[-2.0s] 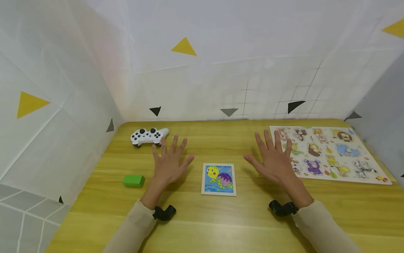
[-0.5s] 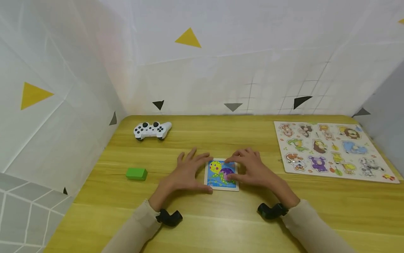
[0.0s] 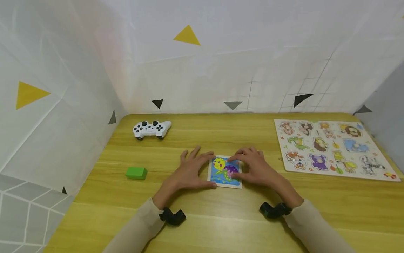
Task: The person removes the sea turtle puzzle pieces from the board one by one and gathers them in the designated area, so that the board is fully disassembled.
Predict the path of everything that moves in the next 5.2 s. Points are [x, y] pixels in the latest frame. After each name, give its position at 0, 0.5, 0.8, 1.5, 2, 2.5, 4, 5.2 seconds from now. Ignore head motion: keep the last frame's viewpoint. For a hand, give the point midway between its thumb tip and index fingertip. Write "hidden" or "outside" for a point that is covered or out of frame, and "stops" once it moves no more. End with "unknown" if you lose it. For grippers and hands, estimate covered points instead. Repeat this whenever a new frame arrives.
blue and yellow turtle-face jigsaw piece: [217, 163] [217, 163] [217, 163] [217, 163] [217, 163] [217, 163] [225, 158] [224, 158]
right hand: [233, 170] [238, 168] [238, 169] [236, 174] [235, 168] [233, 161] [231, 161] [228, 158]

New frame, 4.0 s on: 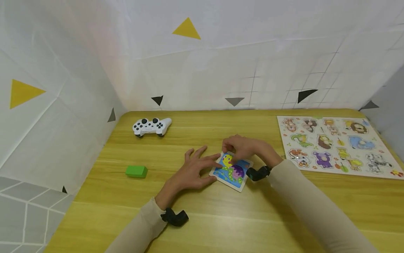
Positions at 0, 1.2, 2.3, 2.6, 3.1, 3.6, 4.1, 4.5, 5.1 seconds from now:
blue and yellow turtle-face jigsaw piece: [227, 158] [226, 158] [225, 154] [228, 147] [226, 138] [227, 136] [224, 133] [221, 128] [221, 128]
right hand: [232, 159] [230, 156] [231, 153] [234, 145] [232, 134] [231, 136] [228, 133] [225, 128] [231, 127]

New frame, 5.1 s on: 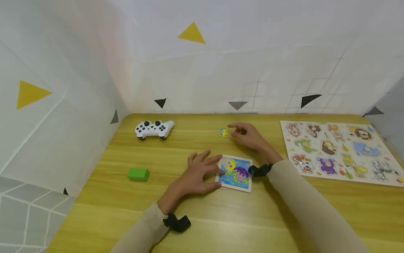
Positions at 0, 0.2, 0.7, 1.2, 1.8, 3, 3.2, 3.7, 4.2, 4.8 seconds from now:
yellow and blue top-edge jigsaw piece: [235, 164] [235, 164] [235, 164] [235, 164] [234, 164] [234, 163] [235, 163] [235, 162] [237, 159] [246, 146]
right hand: [234, 131] [235, 143] [237, 162] [237, 161] [236, 163] [236, 163] [235, 164] [237, 163] [240, 160] [249, 147]

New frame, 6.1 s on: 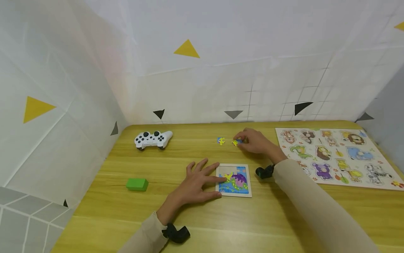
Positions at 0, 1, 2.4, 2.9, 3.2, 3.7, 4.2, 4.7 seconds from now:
right hand: [240, 142] [238, 139] [243, 166] [244, 175] [244, 175] [244, 176] [245, 176] [242, 171]

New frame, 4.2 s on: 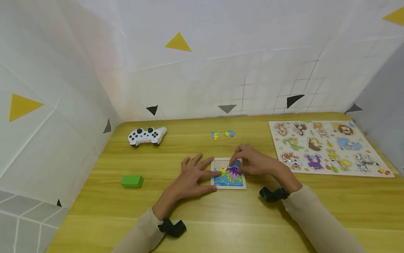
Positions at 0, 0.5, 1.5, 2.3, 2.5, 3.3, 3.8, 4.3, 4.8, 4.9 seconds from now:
blue and purple corner jigsaw piece: [236, 164] [236, 164] [236, 162] [242, 152] [245, 149] [246, 139] [244, 135] stops
right hand: [239, 169] [236, 164] [239, 164] [246, 153] [249, 149] [249, 139] [248, 134] [246, 133] stops

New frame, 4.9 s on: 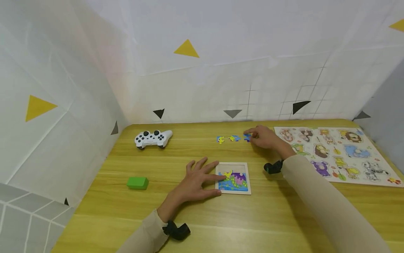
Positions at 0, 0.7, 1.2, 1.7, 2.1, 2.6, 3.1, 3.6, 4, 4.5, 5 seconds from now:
right hand: [251, 136] [251, 135] [250, 150] [250, 156] [245, 162] [233, 174] [230, 176] stops

